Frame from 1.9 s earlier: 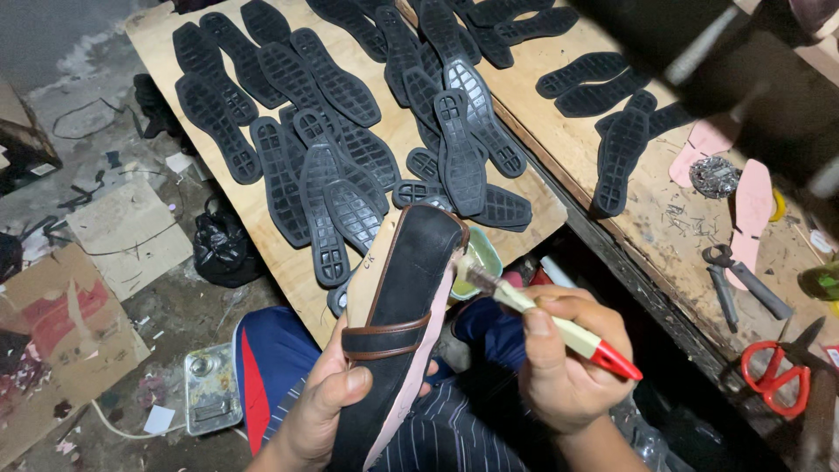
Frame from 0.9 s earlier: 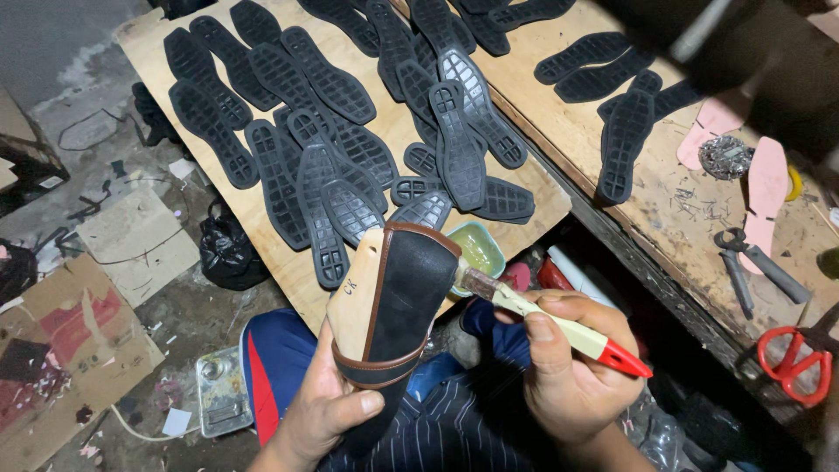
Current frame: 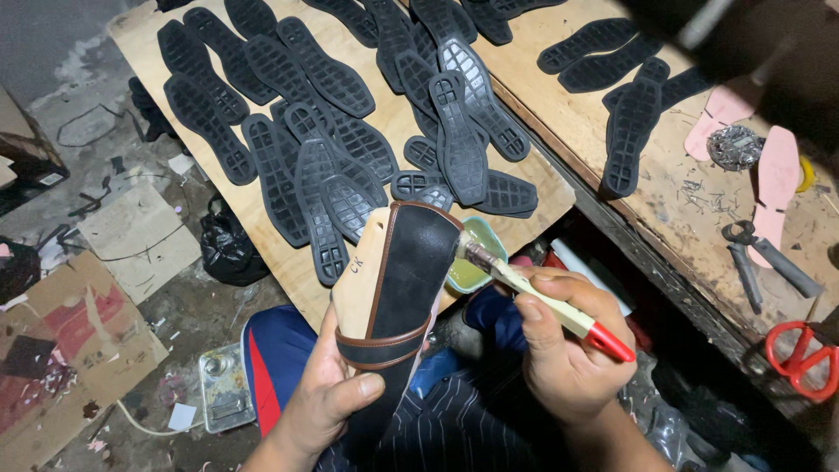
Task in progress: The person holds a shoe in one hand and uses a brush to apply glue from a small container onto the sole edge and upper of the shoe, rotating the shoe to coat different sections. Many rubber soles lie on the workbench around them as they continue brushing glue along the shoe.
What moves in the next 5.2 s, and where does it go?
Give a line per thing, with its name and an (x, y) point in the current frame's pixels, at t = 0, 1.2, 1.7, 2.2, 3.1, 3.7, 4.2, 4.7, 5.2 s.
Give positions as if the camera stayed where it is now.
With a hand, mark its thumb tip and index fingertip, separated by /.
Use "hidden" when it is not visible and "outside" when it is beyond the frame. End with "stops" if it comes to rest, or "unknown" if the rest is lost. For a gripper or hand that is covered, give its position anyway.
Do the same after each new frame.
cream glue brush with red handle tip: (545, 299) (514, 309) (507, 323) (505, 333) (511, 326) (515, 326) (516, 320) (536, 289) (501, 300)
left hand: (375, 378)/(379, 282) (363, 358)/(382, 284) (360, 352)/(385, 289) (359, 347)/(385, 292) (367, 350)/(381, 282) (384, 359)/(370, 281) (378, 350)/(373, 277) (352, 336)/(391, 298) (351, 324)/(389, 288)
right hand: (529, 303)/(545, 281) (490, 314)/(511, 294) (482, 327)/(499, 307) (481, 342)/(500, 320) (494, 330)/(506, 313) (495, 334)/(509, 319) (496, 327)/(512, 312) (521, 295)/(534, 284) (494, 300)/(499, 284)

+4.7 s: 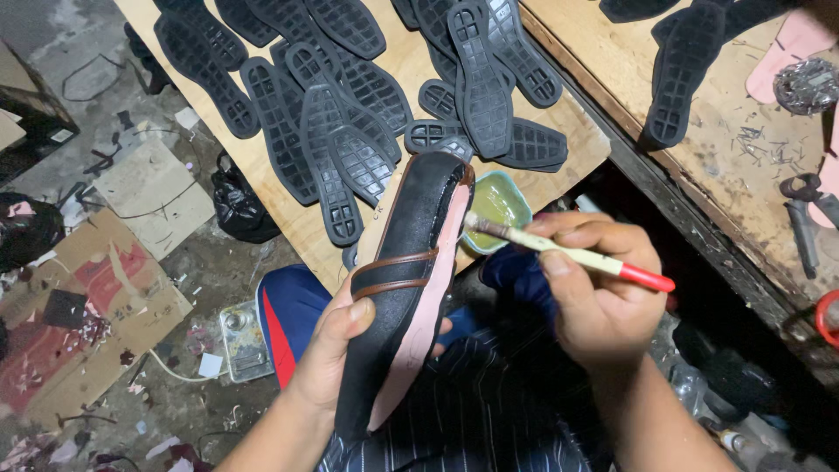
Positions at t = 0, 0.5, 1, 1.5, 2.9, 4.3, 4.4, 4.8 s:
black shoe with brown strap on a wooden last: (404, 286) (401, 272) (402, 256) (419, 271) (419, 273) (416, 257) (420, 261) (421, 262)
cream glue brush with red handle tip: (566, 253) (525, 264) (527, 318) (574, 263) (559, 285) (538, 328) (564, 303) (556, 305)
left hand: (363, 303)/(406, 260) (362, 290)/(404, 250) (384, 291)/(400, 230) (394, 313)/(410, 232) (397, 300)/(413, 242) (392, 280)/(416, 238) (391, 282)/(419, 242) (395, 292)/(433, 242)
right hand: (549, 259)/(564, 248) (517, 263)/(523, 247) (502, 309)/(502, 303) (528, 264)/(537, 245) (511, 280)/(521, 265) (486, 320)/(498, 304) (512, 300)/(522, 286) (504, 298)/(522, 280)

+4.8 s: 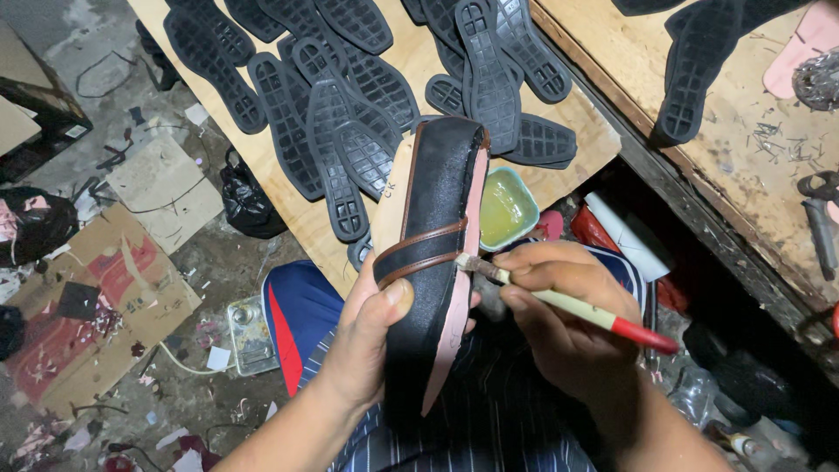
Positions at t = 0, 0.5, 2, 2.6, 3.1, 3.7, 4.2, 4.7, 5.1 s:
black shoe with brown strap on a wooden last: (427, 260) (427, 261) (417, 235) (410, 224) (416, 235) (405, 229) (395, 230) (393, 245) (408, 249)
cream glue brush with red handle tip: (564, 304) (562, 312) (548, 312) (536, 355) (540, 295) (531, 320) (567, 286) (511, 209) (563, 215)
left hand: (401, 289)/(439, 239) (395, 289)/(430, 242) (411, 291)/(407, 221) (403, 270)/(408, 217) (406, 273)/(412, 219) (399, 267)/(405, 217) (384, 249)/(401, 208) (371, 245)/(410, 226) (384, 245)/(415, 228)
right hand: (511, 296)/(529, 279) (509, 292)/(526, 281) (494, 295)/(506, 282) (481, 330)/(492, 312) (500, 287)/(507, 268) (487, 311)/(494, 289) (527, 283)/(527, 271) (498, 217)/(505, 203) (549, 220)/(556, 206)

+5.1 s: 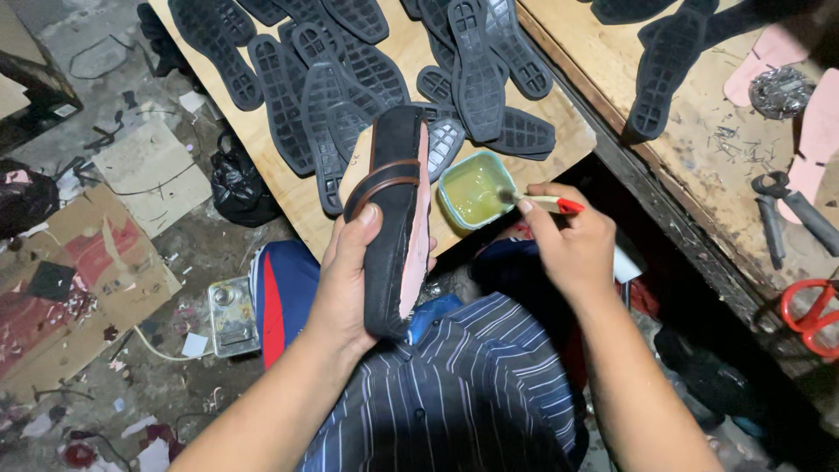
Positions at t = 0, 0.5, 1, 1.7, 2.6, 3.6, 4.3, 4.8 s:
black shoe with brown strap on a wooden last: (391, 216) (406, 196) (433, 174) (433, 181) (414, 185) (423, 200) (419, 199) (415, 197)
cream glue brush with red handle tip: (540, 202) (551, 216) (553, 194) (564, 216) (528, 263) (540, 256) (533, 270) (518, 314)
left hand: (368, 207)/(399, 199) (372, 192)/(422, 185) (413, 187)/(436, 156) (411, 210)/(427, 166) (404, 202)/(412, 173) (415, 206)/(423, 177) (410, 198)/(422, 171) (403, 189)/(423, 179)
right hand: (527, 206)/(533, 194) (545, 211)/(543, 214) (562, 190)/(546, 181) (552, 222)/(553, 204) (513, 267)/(519, 247) (523, 262)/(533, 241) (515, 275)/(523, 252) (500, 318)/(506, 294)

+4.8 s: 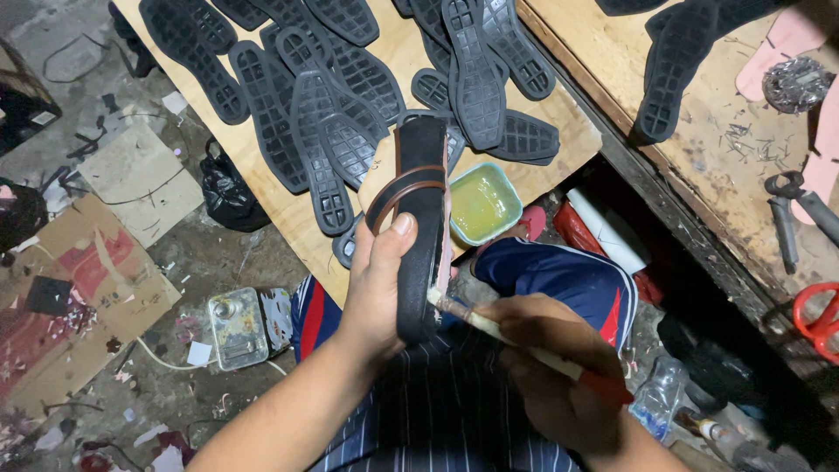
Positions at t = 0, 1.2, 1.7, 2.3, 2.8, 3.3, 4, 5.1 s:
black shoe with brown strap on a wooden last: (416, 220) (411, 218) (408, 217) (409, 217) (404, 218) (401, 219) (430, 278) (374, 283)
cream glue brush with red handle tip: (528, 346) (533, 307) (530, 325) (529, 309) (525, 329) (515, 347) (623, 209) (511, 202)
left hand: (404, 215)/(423, 199) (406, 208)/(426, 202) (401, 204)/(418, 207) (399, 208)/(407, 207) (396, 206)/(410, 205) (393, 206)/(411, 205) (358, 209)/(459, 261) (409, 345)/(370, 239)
right hand: (509, 347)/(515, 326) (504, 308)/(521, 290) (500, 316)/(517, 308) (502, 308)/(516, 291) (495, 321)/(505, 313) (492, 346)/(487, 318) (546, 293)/(621, 198) (501, 214)/(503, 199)

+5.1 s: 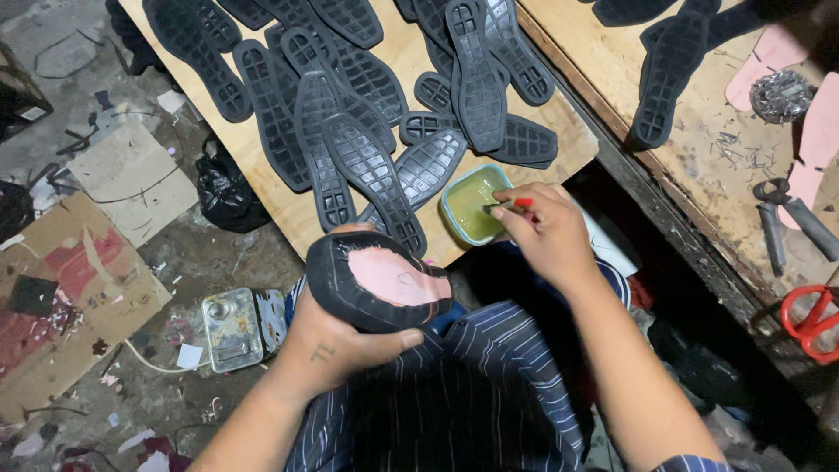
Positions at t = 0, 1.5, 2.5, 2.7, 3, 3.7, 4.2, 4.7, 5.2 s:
black shoe with brown strap on a wooden last: (378, 281) (406, 256) (403, 241) (402, 241) (404, 245) (415, 260) (416, 272) (423, 281) (427, 287)
cream glue brush with red handle tip: (510, 205) (556, 316) (544, 316) (540, 323) (535, 331) (533, 326) (530, 347) (535, 323) (549, 325)
left hand: (413, 342)/(374, 237) (428, 301)/(408, 228) (428, 285)/(413, 224) (429, 284)/(410, 221) (426, 290)/(409, 219) (430, 303)/(417, 219) (432, 310)/(415, 223) (445, 323)/(426, 228) (451, 340)/(436, 242)
right hand: (500, 216)/(502, 201) (531, 316)/(542, 294) (507, 319)/(522, 297) (504, 321)/(519, 301) (496, 331)/(509, 311) (495, 324)/(511, 305) (491, 340)/(506, 322) (495, 318)/(515, 298) (509, 321)/(530, 301)

